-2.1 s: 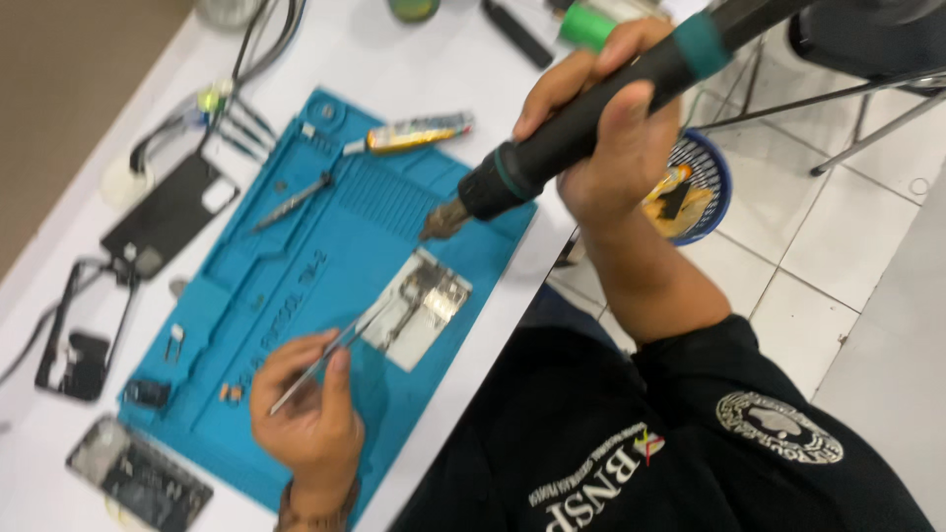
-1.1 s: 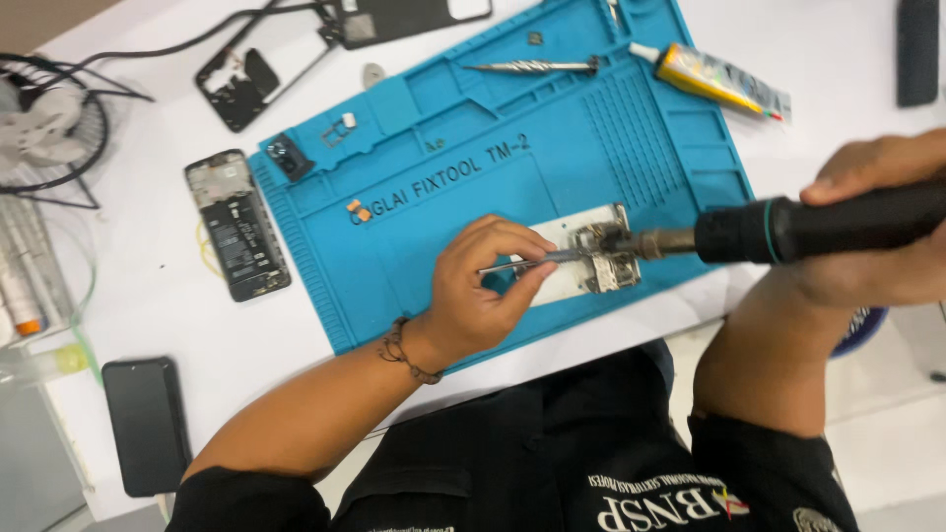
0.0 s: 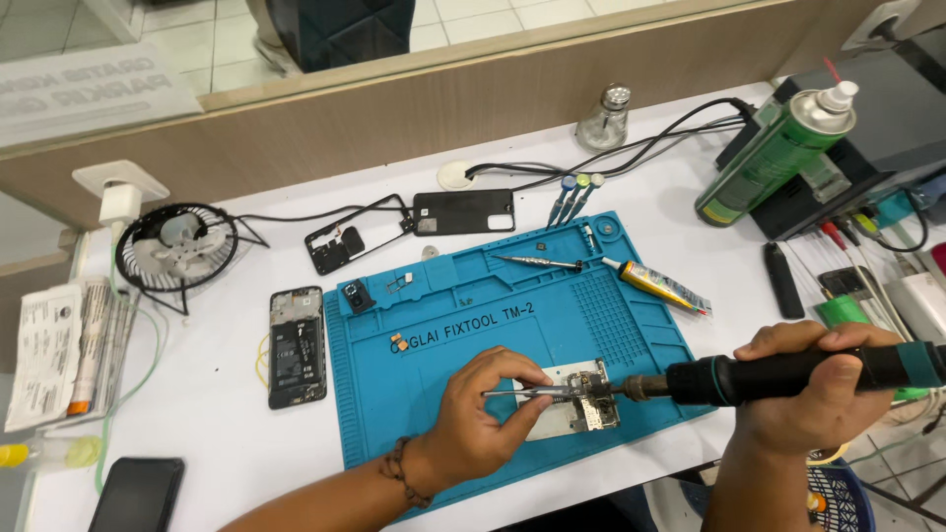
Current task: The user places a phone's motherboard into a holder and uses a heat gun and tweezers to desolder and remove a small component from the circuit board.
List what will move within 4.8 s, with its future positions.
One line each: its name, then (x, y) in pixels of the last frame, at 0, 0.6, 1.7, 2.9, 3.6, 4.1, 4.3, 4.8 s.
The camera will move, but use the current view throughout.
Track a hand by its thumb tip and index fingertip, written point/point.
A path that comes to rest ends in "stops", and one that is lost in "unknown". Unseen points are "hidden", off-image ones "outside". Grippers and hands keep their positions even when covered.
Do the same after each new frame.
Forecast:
black and teal heat gun: (783, 375) (818, 394) (818, 402) outside (926, 417) (889, 417) (876, 418) (859, 415)
metal tweezers: (535, 392) (589, 400) (571, 373) (564, 347) (567, 354) stops
left hand: (547, 399)/(544, 383) (615, 421)/(644, 372) (583, 382)/(596, 346) (577, 359)/(579, 342) (580, 363)/(581, 342) stops
right hand: (845, 361)/(826, 342) (904, 390)/(873, 366) (892, 391)/(862, 367) outside outside outside outside outside

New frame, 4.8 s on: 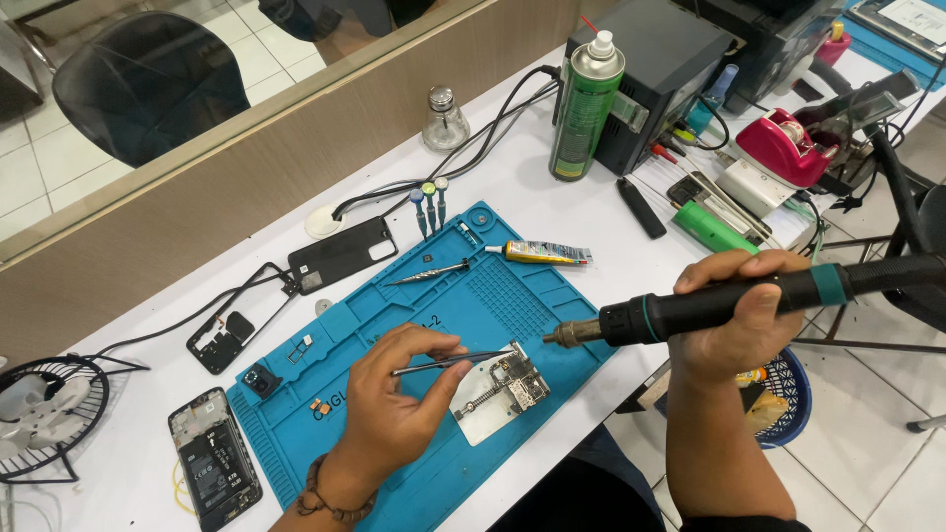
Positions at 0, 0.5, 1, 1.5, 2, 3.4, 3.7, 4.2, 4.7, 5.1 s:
black and teal heat gun: (698, 309) (710, 301) (726, 304) (720, 309) (707, 313) (691, 312) (696, 313) (705, 310) (715, 305) (702, 313)
metal tweezers: (449, 361) (443, 354) (439, 347) (438, 326) (448, 339) (448, 339) (446, 340) (441, 341) stops
left hand: (466, 363)/(458, 343) (455, 359)/(447, 351) (448, 349)/(442, 343) (452, 328)/(443, 322) (460, 338)/(454, 332) (461, 340)/(455, 334) (456, 342)/(449, 338) (449, 343)/(441, 339) stops
right hand: (773, 288)/(753, 270) (797, 292)/(774, 268) (821, 298)/(793, 271) (810, 297)/(784, 273) (791, 294)/(767, 273) (766, 288)/(743, 274) (759, 289)/(739, 277) (770, 296)/(749, 282) (782, 287)/(762, 272) (773, 296)/(750, 280)

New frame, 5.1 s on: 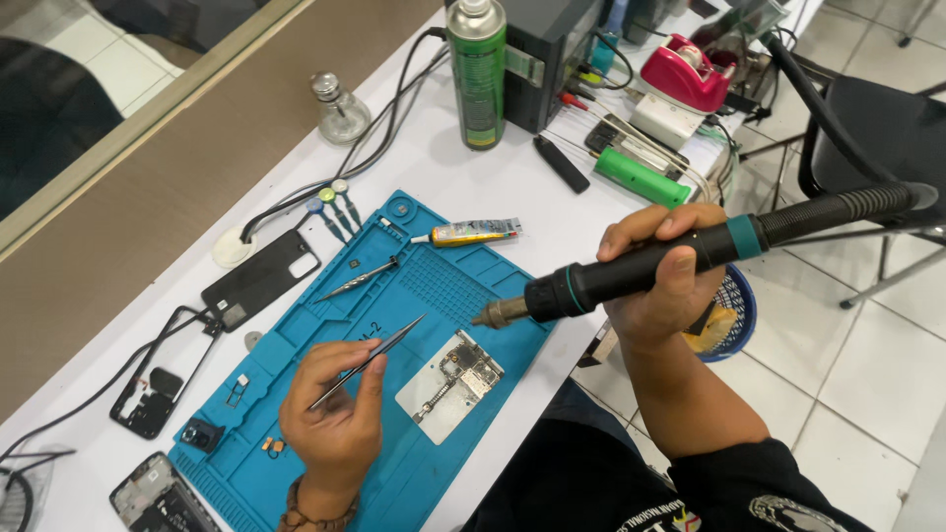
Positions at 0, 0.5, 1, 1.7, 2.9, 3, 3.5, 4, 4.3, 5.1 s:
black and teal heat gun: (621, 276) (601, 279) (612, 277) (648, 298) (641, 292) (654, 280) (940, 176) (923, 205) (875, 238) (705, 233)
metal tweezers: (367, 361) (355, 363) (371, 352) hidden (386, 375) stops
left hand: (378, 356)/(368, 356) (370, 358)/(358, 357) (397, 349)/(390, 323) (577, 369)/(638, 298) (394, 370)/(388, 365) (393, 370)/(386, 364) (399, 370)/(391, 363) (395, 367)/(385, 362) stops
right hand: (683, 249)/(663, 232) (657, 248)/(643, 230) (665, 252)/(655, 235) (708, 283)/(695, 259) (702, 270)/(680, 251) (722, 265)/(701, 244) outside outside outside (788, 232)/(763, 206)

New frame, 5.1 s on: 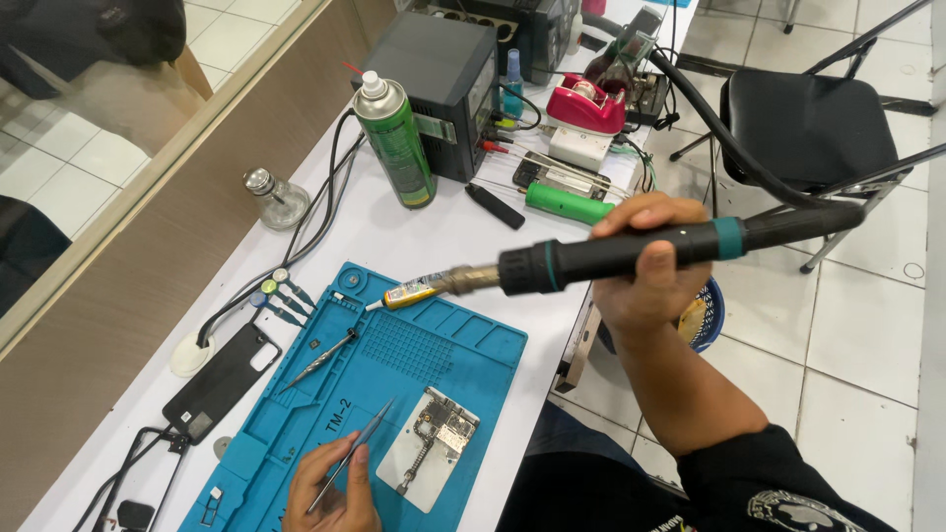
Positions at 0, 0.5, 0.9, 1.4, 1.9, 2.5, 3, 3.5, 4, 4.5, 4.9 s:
black and teal heat gun: (599, 259) (624, 282) (592, 291) (708, 175) (760, 109) (635, 274) (590, 317) (566, 317) (555, 317) (549, 316) (550, 329)
left hand: (360, 445)/(350, 439) (363, 444)/(350, 438) (364, 443)/(354, 440) (366, 452)/(357, 442) (361, 452)/(354, 445) (366, 455)/(358, 451) (367, 457)/(355, 454) (366, 458)/(353, 454) (360, 455)/(347, 451) (361, 454)/(346, 452) (352, 454)/(341, 457)
right hand: (661, 246)/(642, 224) (687, 252)/(657, 240) (649, 260)/(628, 249) (767, 146)/(746, 141) (806, 123)/(790, 130) (693, 236)/(689, 213) (635, 272)/(633, 246) (608, 278)/(609, 252) (594, 281)/(599, 258) (584, 280)/(588, 255) (580, 287)/(584, 266)

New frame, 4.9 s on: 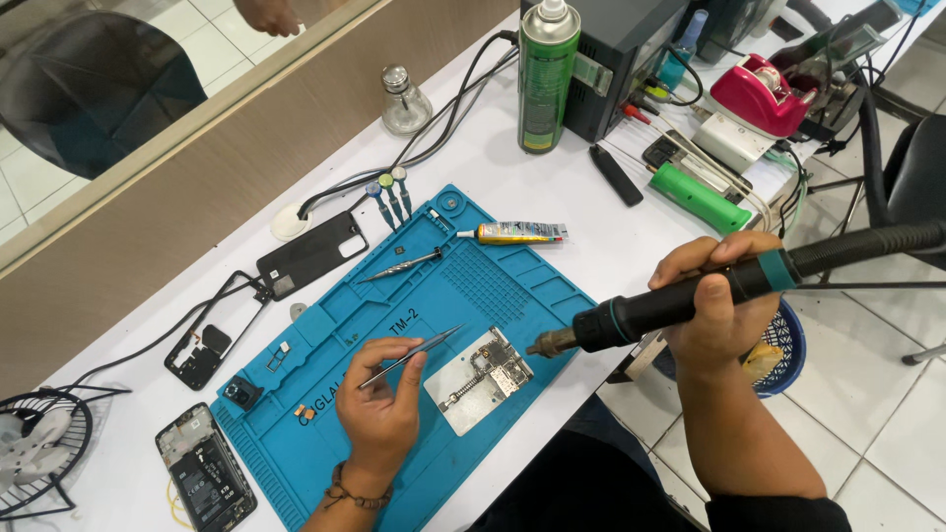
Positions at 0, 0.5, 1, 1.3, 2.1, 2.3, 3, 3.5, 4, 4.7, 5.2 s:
black and teal heat gun: (662, 307) (661, 314) (668, 312) (672, 320) (674, 315) (646, 302) (602, 305) (594, 308) (590, 309) stops
metal tweezers: (411, 355) (415, 360) (415, 361) (418, 361) (411, 364) (403, 361) (427, 380) (434, 378) stops
left hand: (419, 355)/(409, 354) (424, 359)/(413, 356) (424, 360)/(414, 356) (425, 361)/(415, 353) (419, 361)/(407, 358) (406, 364)/(396, 363) (442, 375)/(428, 378) (448, 374)/(435, 377) stops
right hand: (720, 275)/(724, 256) (719, 280)/(720, 266) (727, 284)/(729, 268) (735, 287)/(737, 271) (721, 285)/(724, 272) (693, 279)/(695, 270) (641, 274)/(641, 263) (619, 275)/(628, 262) (617, 278)/(624, 263) stops

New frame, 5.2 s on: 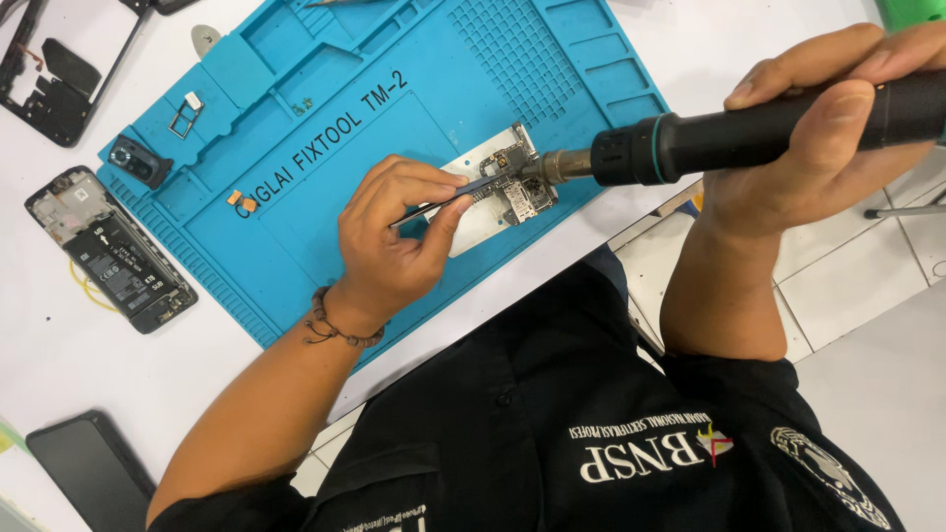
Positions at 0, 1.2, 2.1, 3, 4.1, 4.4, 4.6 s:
black and teal heat gun: (739, 139) (744, 134) (744, 126) (743, 130) (777, 120) (778, 129) (786, 132)
right hand: (857, 86)/(847, 64) (861, 76)/(856, 58) (859, 66)/(855, 49) (853, 69)/(852, 57) (898, 63)/(903, 47) (876, 66)/(883, 64) (867, 70)/(886, 64)

